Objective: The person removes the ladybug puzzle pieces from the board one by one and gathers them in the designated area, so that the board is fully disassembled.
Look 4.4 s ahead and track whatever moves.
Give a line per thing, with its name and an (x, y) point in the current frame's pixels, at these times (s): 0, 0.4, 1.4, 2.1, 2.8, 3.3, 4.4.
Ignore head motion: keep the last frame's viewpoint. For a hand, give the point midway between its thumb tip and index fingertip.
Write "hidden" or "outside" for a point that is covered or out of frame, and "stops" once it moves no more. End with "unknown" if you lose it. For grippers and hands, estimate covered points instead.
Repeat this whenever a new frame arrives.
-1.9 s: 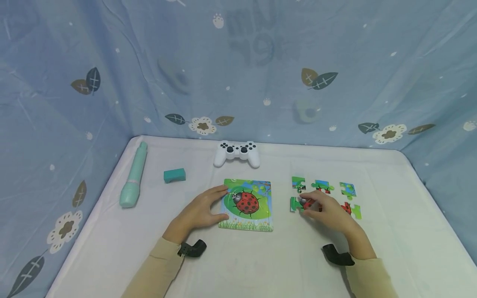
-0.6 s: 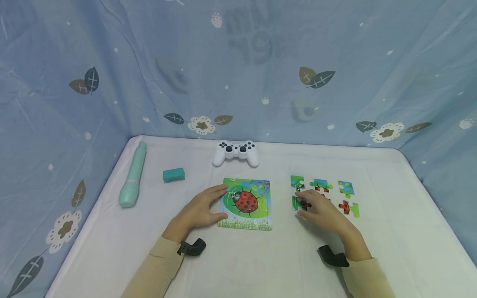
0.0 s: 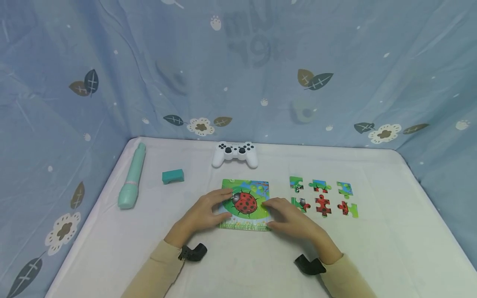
light green corner puzzle piece: (262, 222) (262, 222) (261, 221) (285, 213) (345, 226) (353, 235) (354, 234)
left hand: (234, 207) (249, 224) (248, 224) unknown
right hand: (266, 216) (262, 218) (261, 218) (287, 214) (346, 226) (355, 236) (297, 219)

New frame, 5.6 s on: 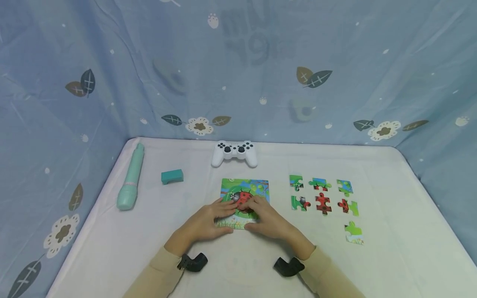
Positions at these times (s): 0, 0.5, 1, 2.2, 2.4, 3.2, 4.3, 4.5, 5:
edge puzzle piece with ladybug legs and grass: (243, 220) (244, 219) (249, 214) (327, 227) stops
right hand: (243, 220) (243, 219) (249, 215) (327, 228) (327, 230) (327, 226) (237, 216) (231, 216) (231, 216)

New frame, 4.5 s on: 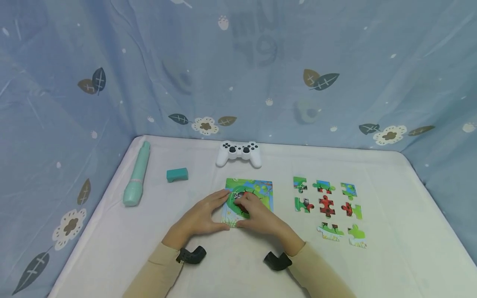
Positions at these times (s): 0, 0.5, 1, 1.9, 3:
green corner puzzle piece with pale grass: (231, 218) (232, 217) (232, 217) (265, 209) (304, 228)
right hand: (235, 215) (234, 215) (235, 214) (268, 210) (307, 230)

